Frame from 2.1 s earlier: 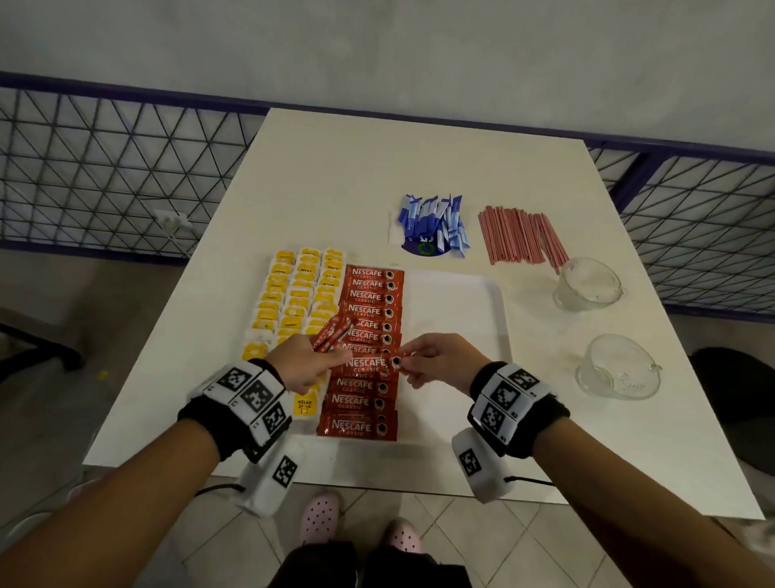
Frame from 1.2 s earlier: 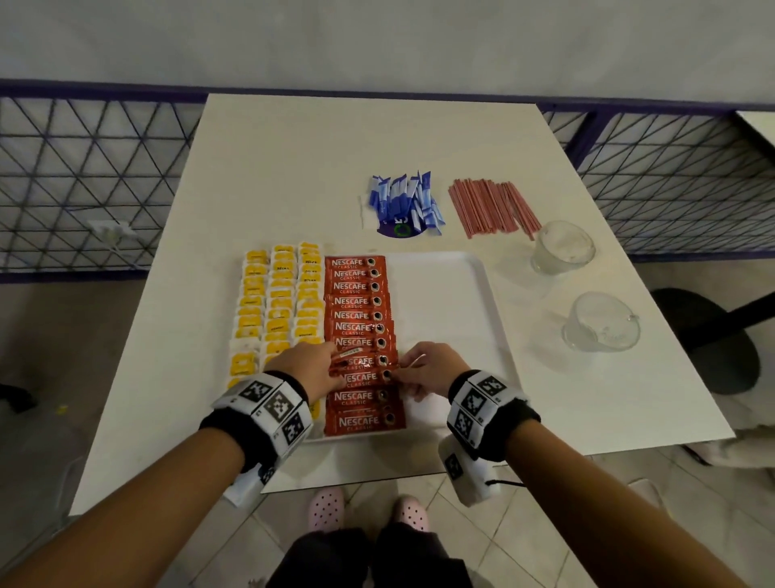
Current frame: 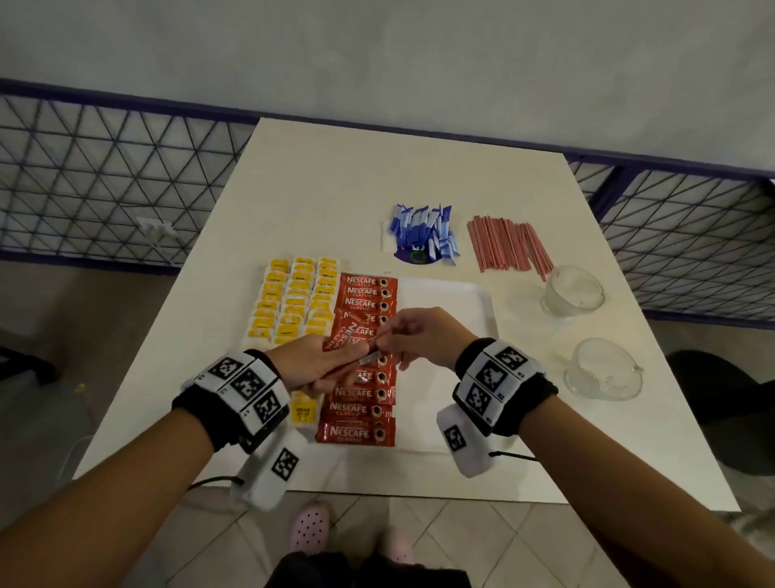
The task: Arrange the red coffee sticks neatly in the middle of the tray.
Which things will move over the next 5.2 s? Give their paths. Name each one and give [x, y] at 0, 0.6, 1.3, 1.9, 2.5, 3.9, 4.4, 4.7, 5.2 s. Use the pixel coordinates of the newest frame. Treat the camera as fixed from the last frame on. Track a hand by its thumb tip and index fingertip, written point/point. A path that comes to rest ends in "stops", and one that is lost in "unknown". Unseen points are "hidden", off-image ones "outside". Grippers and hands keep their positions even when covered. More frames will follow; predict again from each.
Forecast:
red Nescafe coffee stick: [361, 353] [364, 367] [374, 363] [372, 364] [362, 391] [361, 376] stops
red Nescafe coffee stick: hidden hidden hidden hidden hidden [368, 362] [363, 347] [370, 352] [371, 313]
red Nescafe coffee stick: [343, 338] [348, 347] [324, 330] [353, 357] [345, 376] [344, 343] [319, 323] [323, 326] [344, 280]
left hand: [373, 342]/[353, 378] [373, 339]/[371, 376] [355, 349]/[340, 346] [377, 371]/[367, 365] [356, 397]/[351, 381] [363, 358]/[354, 382] [341, 346]/[345, 344] [341, 348]/[342, 339] [368, 297]/[360, 300]
right hand: [378, 342]/[375, 340] [386, 367]/[396, 356] [397, 367]/[398, 359] [381, 355]/[388, 351] [397, 408]/[398, 401] [389, 352]/[397, 355] [385, 354]/[387, 347] [388, 352]/[389, 341] [367, 342]/[373, 343]

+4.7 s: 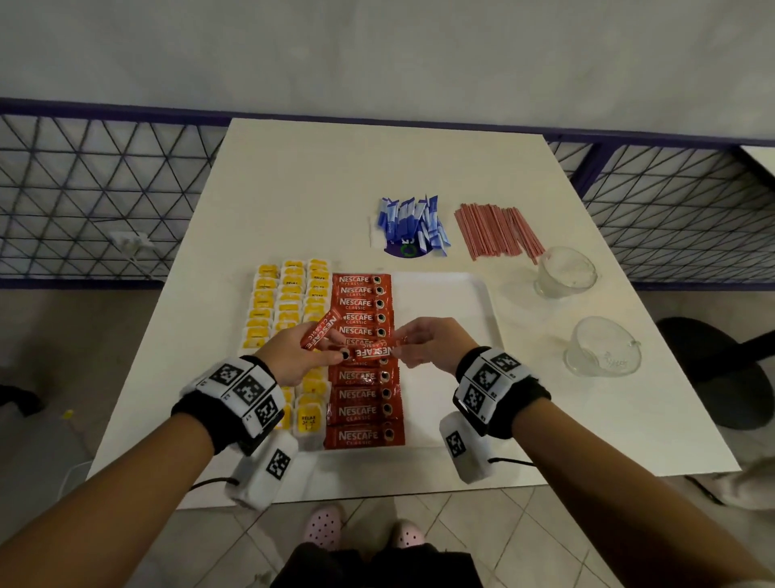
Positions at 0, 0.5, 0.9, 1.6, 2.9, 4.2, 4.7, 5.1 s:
red Nescafe coffee stick: [369, 352] [367, 311] [374, 331] [363, 343] stops
red Nescafe coffee stick: [321, 331] [338, 281] [354, 322] [349, 320] [368, 307] [367, 300] [363, 305] [365, 309]
left hand: [342, 352]/[342, 342] [365, 297]/[356, 300] [371, 336]/[366, 326] [354, 330]/[353, 331] [389, 315]/[382, 326] [359, 293]/[361, 287] [347, 291]/[355, 291] [347, 290]/[355, 292]
right hand: [390, 350]/[390, 339] [368, 343]/[374, 343] [388, 327]/[391, 323] [393, 341]/[397, 334] [377, 306]/[375, 304] [391, 291]/[393, 294] [391, 295]/[390, 297] [388, 298]/[393, 297]

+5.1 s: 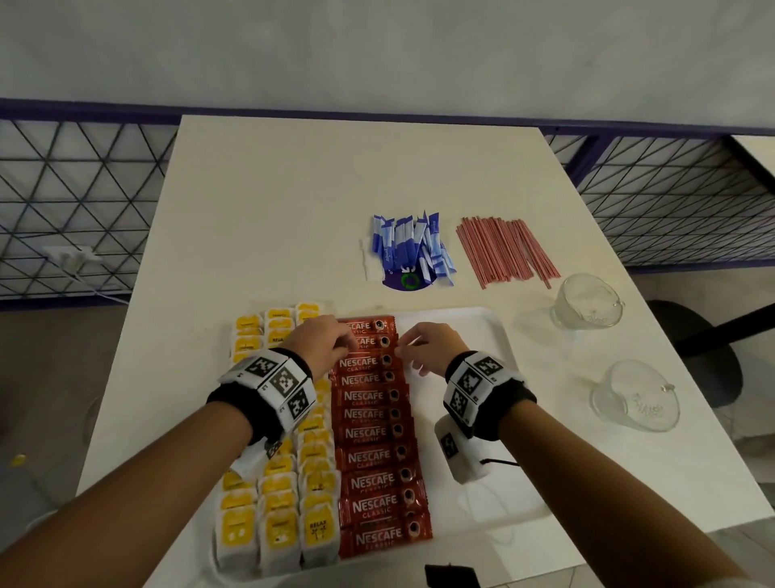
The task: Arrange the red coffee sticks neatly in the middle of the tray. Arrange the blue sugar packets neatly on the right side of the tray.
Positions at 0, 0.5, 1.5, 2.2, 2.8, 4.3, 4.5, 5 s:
bunch of blue sugar packets: hidden hidden [430, 233] [435, 283] [410, 276] [365, 260] [378, 271] [362, 273]
blue sugar packet: hidden hidden hidden hidden hidden [423, 280] [426, 303] [422, 322]
left hand: [347, 344]/[356, 344] [355, 306]/[362, 308] [394, 294]/[399, 296] [455, 237]/[461, 261] [431, 248]/[434, 263] [404, 276]/[386, 283] [408, 288]/[393, 296] [391, 282]/[388, 294]
right hand: [395, 348]/[400, 346] [430, 291]/[454, 278] [427, 255]/[437, 261] [418, 259]/[415, 262] [417, 263]/[422, 278] [440, 282]/[430, 280] [452, 309]/[451, 305] [444, 322]/[451, 326]

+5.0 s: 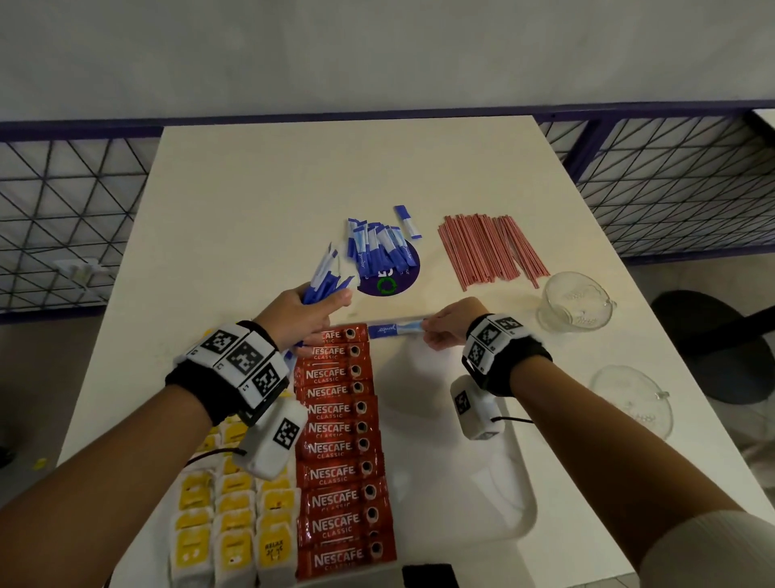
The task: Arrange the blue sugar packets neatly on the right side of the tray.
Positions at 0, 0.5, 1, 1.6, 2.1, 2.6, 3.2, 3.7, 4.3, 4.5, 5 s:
bunch of blue sugar packets: [321, 282] [317, 286] [351, 298] [367, 300] [361, 304] [356, 303] [339, 299] [335, 298] stops
blue sugar packet: hidden hidden hidden [396, 290] [417, 306] [405, 326] [398, 346] [397, 343] stops
left hand: [351, 291]/[351, 302] [345, 295]/[345, 306] [383, 308]/[368, 318] [405, 305]/[400, 324] [392, 302]/[381, 322] [386, 315]/[377, 328] [361, 314]/[352, 320] [357, 311]/[349, 317] stops
right hand: [419, 328]/[426, 332] [416, 326]/[424, 332] [384, 291]/[387, 303] [411, 280]/[426, 290] [408, 310]/[408, 299] [419, 320]/[415, 325] [415, 347]/[422, 347] [415, 338]/[429, 343] [393, 338]/[427, 332] [392, 336]/[424, 334] [398, 340]/[424, 339]

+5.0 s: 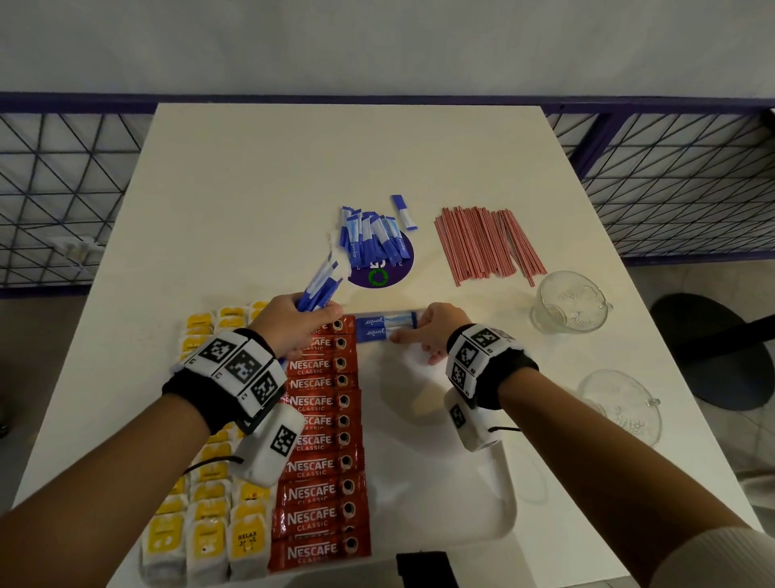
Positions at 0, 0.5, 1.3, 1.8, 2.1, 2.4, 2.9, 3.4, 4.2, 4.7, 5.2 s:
bunch of blue sugar packets: [318, 289] [310, 262] [325, 288] [328, 290] [328, 300] [332, 303] [377, 314] [377, 303] [290, 246] [330, 291] [345, 309]
blue sugar packet: hidden [333, 311] [393, 297] [387, 314] [392, 335] [393, 351] [391, 346] [389, 344] [393, 348] stops
blue sugar packet: hidden hidden hidden hidden hidden hidden hidden hidden [333, 324] [390, 322] [390, 329]
left hand: [341, 305]/[337, 310] [334, 247]/[334, 270] [369, 275]/[367, 314] [362, 311]/[346, 324] [356, 323]/[338, 336] [351, 326]/[334, 336] [373, 336]/[358, 325] [384, 314]/[361, 315] [308, 226]/[320, 256] [373, 304]/[345, 330] [384, 334]/[376, 344]
right hand: [386, 334]/[413, 334] [331, 328]/[343, 333] [404, 302]/[394, 306] [406, 313]/[401, 309] [421, 342]/[418, 336] [423, 355]/[421, 348] [415, 351]/[422, 347] [411, 342]/[423, 345] [337, 343]/[349, 343] [398, 340]/[411, 327] [401, 339]/[413, 330]

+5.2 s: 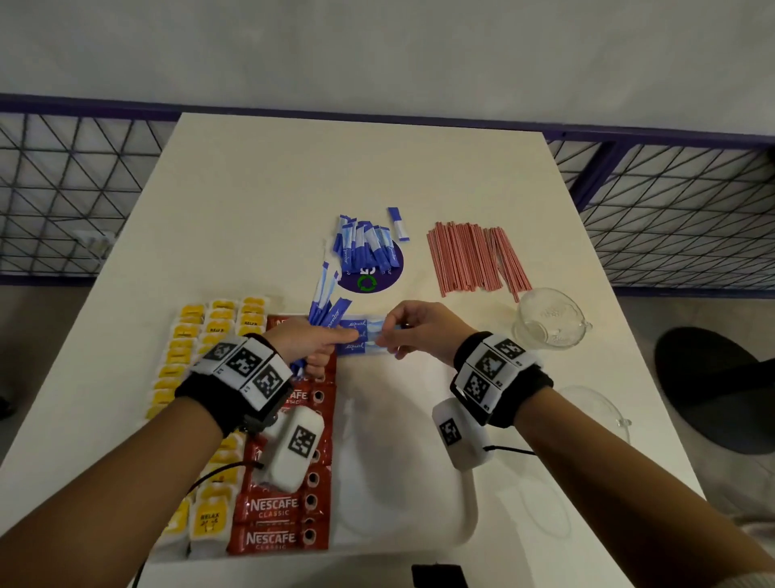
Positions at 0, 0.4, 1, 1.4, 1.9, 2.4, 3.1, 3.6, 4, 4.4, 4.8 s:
bunch of blue sugar packets: [323, 307] [324, 312] [349, 331] [362, 333] [362, 336] [351, 321] [327, 320] [324, 317] [317, 313] [311, 326] [332, 354]
blue sugar packet: [366, 329] [368, 335] [366, 371] [372, 360] [373, 359] [367, 361] stops
blue sugar packet: hidden hidden hidden hidden hidden hidden [374, 324] [392, 310] [354, 326] [370, 349] [375, 384]
left hand: [360, 333]/[350, 342] [352, 337]/[344, 342] [351, 353]/[342, 349] [358, 357]/[346, 340] [360, 356]/[346, 340] [363, 335]/[352, 332] [364, 334]/[355, 354] [350, 321]/[346, 349] [356, 308]/[341, 354] [337, 346]/[331, 356] [355, 367]/[340, 384]
right hand: [376, 340]/[387, 332] [388, 337]/[383, 337] [387, 373]/[396, 376] [383, 365]/[397, 374] [384, 362]/[400, 372] [375, 343]/[382, 324] [379, 324]/[389, 325] [376, 309]/[385, 310] [362, 334]/[361, 335] [376, 354]/[377, 340] [397, 386]/[402, 390]

